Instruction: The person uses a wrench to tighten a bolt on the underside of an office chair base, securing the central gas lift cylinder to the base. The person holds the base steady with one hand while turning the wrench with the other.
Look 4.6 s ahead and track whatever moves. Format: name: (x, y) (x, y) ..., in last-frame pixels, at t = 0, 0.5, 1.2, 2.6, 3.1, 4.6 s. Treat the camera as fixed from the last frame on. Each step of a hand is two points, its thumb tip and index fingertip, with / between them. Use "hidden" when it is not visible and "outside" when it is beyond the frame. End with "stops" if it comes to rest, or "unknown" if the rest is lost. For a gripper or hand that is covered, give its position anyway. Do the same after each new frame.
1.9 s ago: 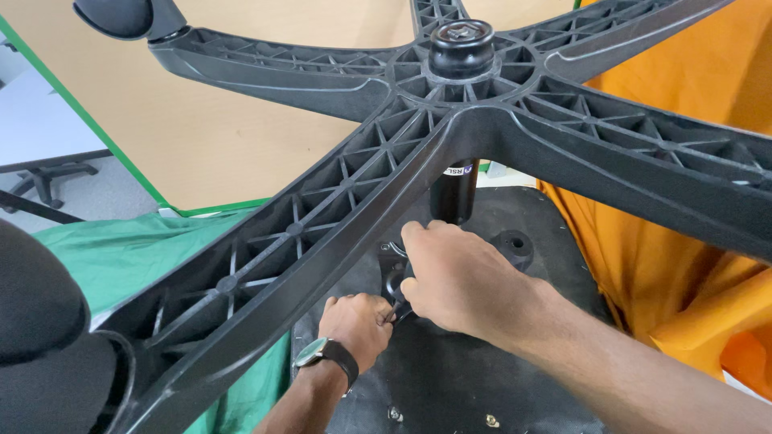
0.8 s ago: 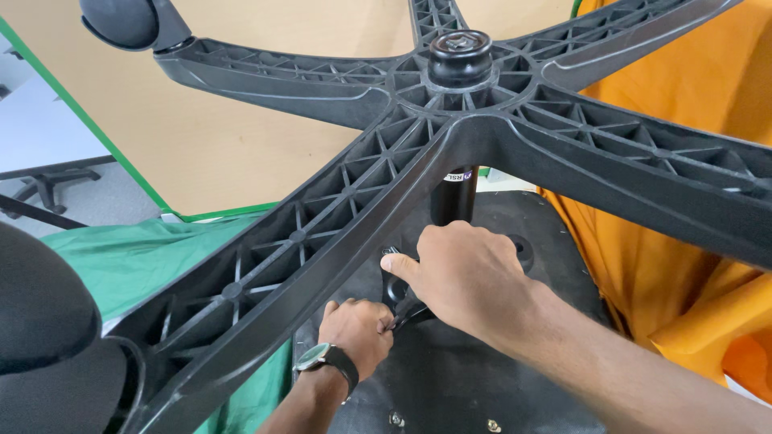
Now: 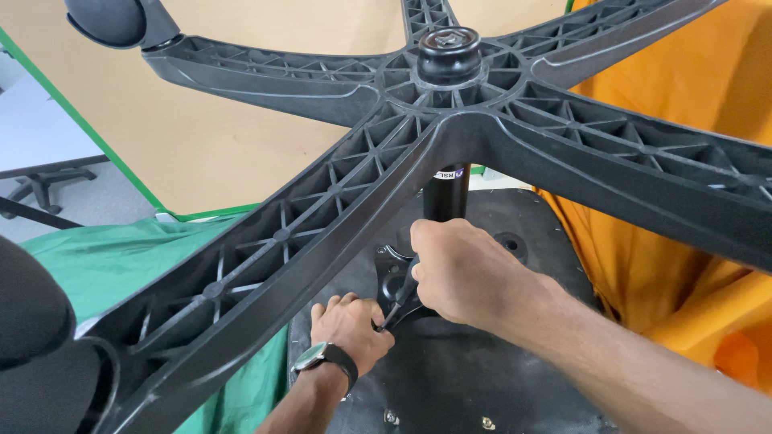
black-handled screwdriver: (408, 289) (408, 297) (403, 297) (402, 291) (394, 287) (390, 298)
right hand: (414, 276)/(438, 267) (399, 265)/(430, 277) (394, 262)/(426, 273) (394, 259)/(430, 273) (387, 258)/(421, 272) (385, 278)/(422, 286)

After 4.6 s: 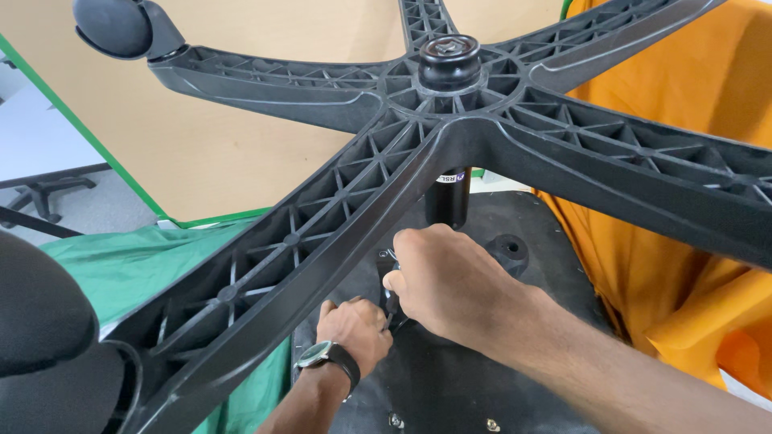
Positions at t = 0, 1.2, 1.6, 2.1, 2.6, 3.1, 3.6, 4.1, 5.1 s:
black-handled screwdriver: (393, 299) (387, 314) (389, 310) (389, 290) (391, 301) (394, 300) (392, 293) (398, 298) (392, 310)
left hand: (385, 330)/(377, 336) (389, 336)/(382, 335) (391, 337)/(381, 327) (383, 331)/(387, 330) (397, 335)/(384, 327) (387, 333)/(388, 328) (384, 332)/(395, 327) (392, 334)/(389, 326) (391, 339)/(386, 326)
right hand: (388, 279)/(425, 287) (389, 291)/(382, 268) (373, 285)/(408, 279) (392, 293)/(401, 276) (380, 279)/(407, 266) (389, 279)/(414, 266) (400, 269)/(395, 259) (382, 270)/(427, 273) (385, 292)/(399, 270)

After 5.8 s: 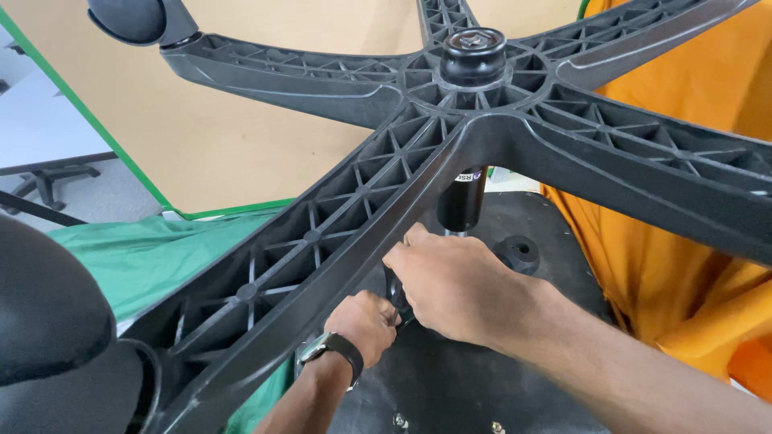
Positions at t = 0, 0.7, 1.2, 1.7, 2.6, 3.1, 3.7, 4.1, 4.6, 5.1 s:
black-handled screwdriver: (397, 293) (402, 291) (407, 310) (409, 301) (415, 296) (414, 296) (415, 298) (415, 296) (413, 297) (417, 275)
right hand: (410, 287)/(399, 267) (397, 276)/(420, 265) (406, 296)/(431, 286) (411, 278)/(436, 280) (409, 272)/(426, 264) (408, 273)/(426, 264) (409, 272)/(430, 260) (409, 269)/(429, 262) (422, 291)/(423, 269) (414, 268)/(433, 252)

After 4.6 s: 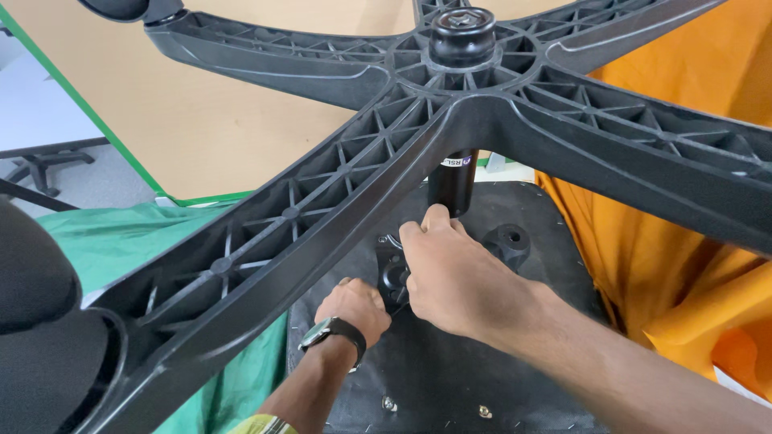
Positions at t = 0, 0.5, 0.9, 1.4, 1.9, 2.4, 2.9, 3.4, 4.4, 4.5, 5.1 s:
black-handled screwdriver: (407, 285) (411, 262) (419, 245) (412, 247) (400, 259) (397, 261) (399, 259) (410, 252) (418, 256) stops
right hand: (415, 278)/(417, 257) (407, 256)/(427, 239) (405, 237)/(431, 230) (404, 236)/(434, 228) (390, 246)/(420, 243) (386, 257)/(408, 240) (389, 247)/(416, 240) (402, 240)/(430, 232) (411, 244)/(441, 236) (410, 243)/(440, 235) (416, 247)/(444, 248)

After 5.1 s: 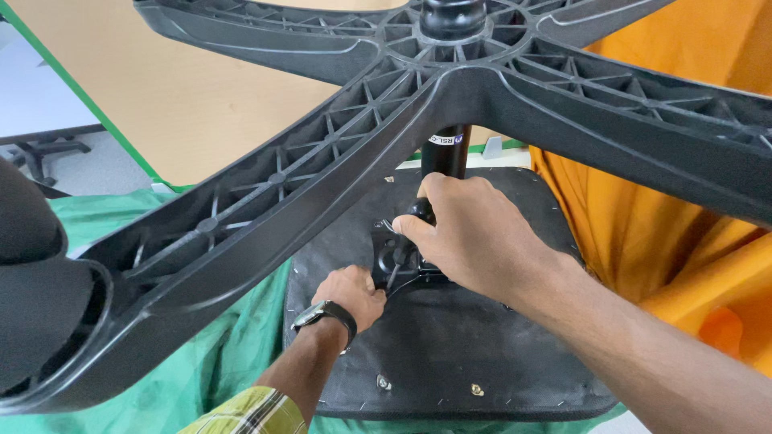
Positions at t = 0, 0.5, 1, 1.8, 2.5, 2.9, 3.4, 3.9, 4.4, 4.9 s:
black-handled screwdriver: (409, 237) (409, 237) (399, 250) (392, 253) (383, 249) (376, 254) (378, 254) (380, 258) (380, 258) (391, 254)
left hand: (379, 295)/(370, 296) (379, 306)/(368, 294) (374, 310)/(374, 292) (373, 305)/(374, 297) (376, 307)/(372, 307) (372, 305)/(371, 304) (378, 308)/(371, 305) (378, 310)/(373, 304) (376, 309)/(378, 290) (385, 300)/(379, 300)
right hand: (408, 230)/(437, 232) (402, 225)/(432, 220) (387, 246)/(414, 235) (380, 253)/(400, 230) (374, 253)/(389, 231) (365, 256)/(396, 241) (374, 261)/(382, 237) (361, 249)/(395, 241) (381, 258)/(388, 223) (368, 242)/(410, 242)

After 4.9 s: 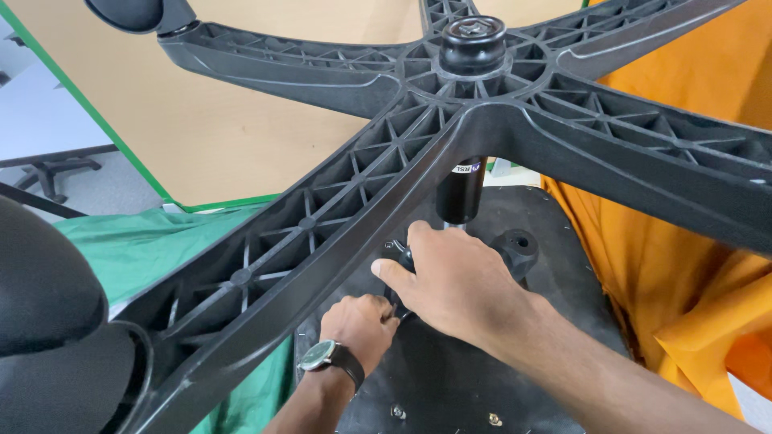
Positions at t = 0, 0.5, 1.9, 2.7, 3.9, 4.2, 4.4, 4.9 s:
black-handled screwdriver: (404, 277) (399, 269) (413, 282) (413, 265) (406, 264) (405, 266) (415, 277) (417, 265)
left hand: (395, 319)/(389, 319) (395, 321)/(392, 310) (399, 321)/(393, 323) (389, 316)/(392, 315) (388, 319)/(388, 300) (392, 319)/(392, 323) stops
right hand: (381, 266)/(422, 265) (393, 266)/(407, 226) (396, 257)/(435, 264) (410, 268)/(425, 226) (406, 269)/(421, 223) (395, 269)/(408, 235) (399, 248)/(434, 256) (407, 252)/(432, 223)

